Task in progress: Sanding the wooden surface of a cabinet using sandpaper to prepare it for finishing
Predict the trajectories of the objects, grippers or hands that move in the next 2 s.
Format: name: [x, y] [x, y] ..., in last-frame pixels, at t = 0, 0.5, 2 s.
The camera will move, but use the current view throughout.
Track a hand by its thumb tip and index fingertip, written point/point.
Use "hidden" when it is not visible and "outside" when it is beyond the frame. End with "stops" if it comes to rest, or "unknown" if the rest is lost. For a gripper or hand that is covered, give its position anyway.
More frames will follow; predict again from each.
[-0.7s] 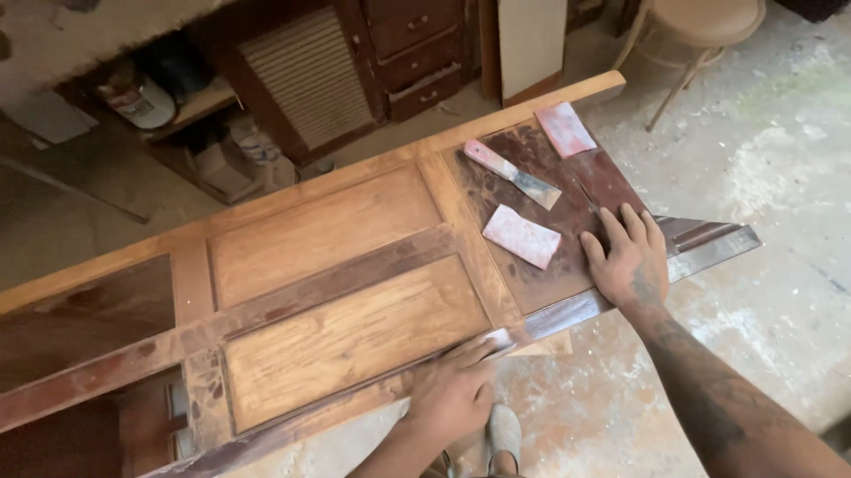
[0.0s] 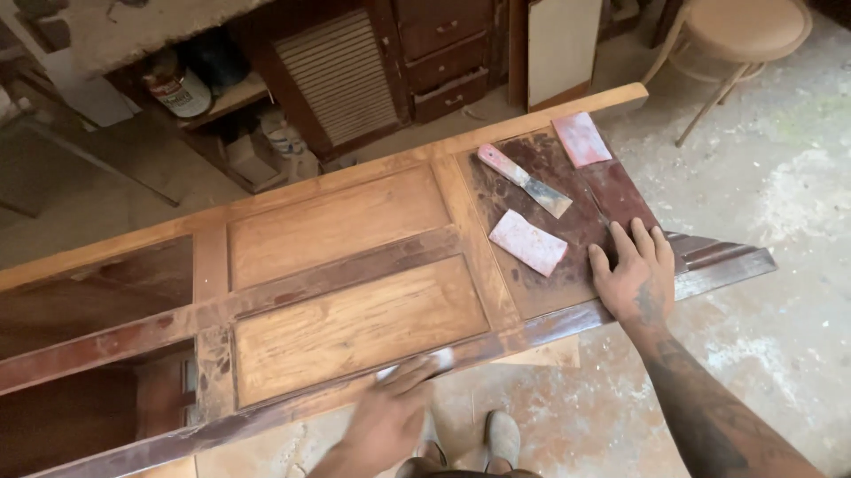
folded white sandpaper: [428, 362] [447, 355] [262, 396]
left hand: [420, 400]/[449, 374] [434, 394]/[457, 377] [267, 418]/[276, 425]

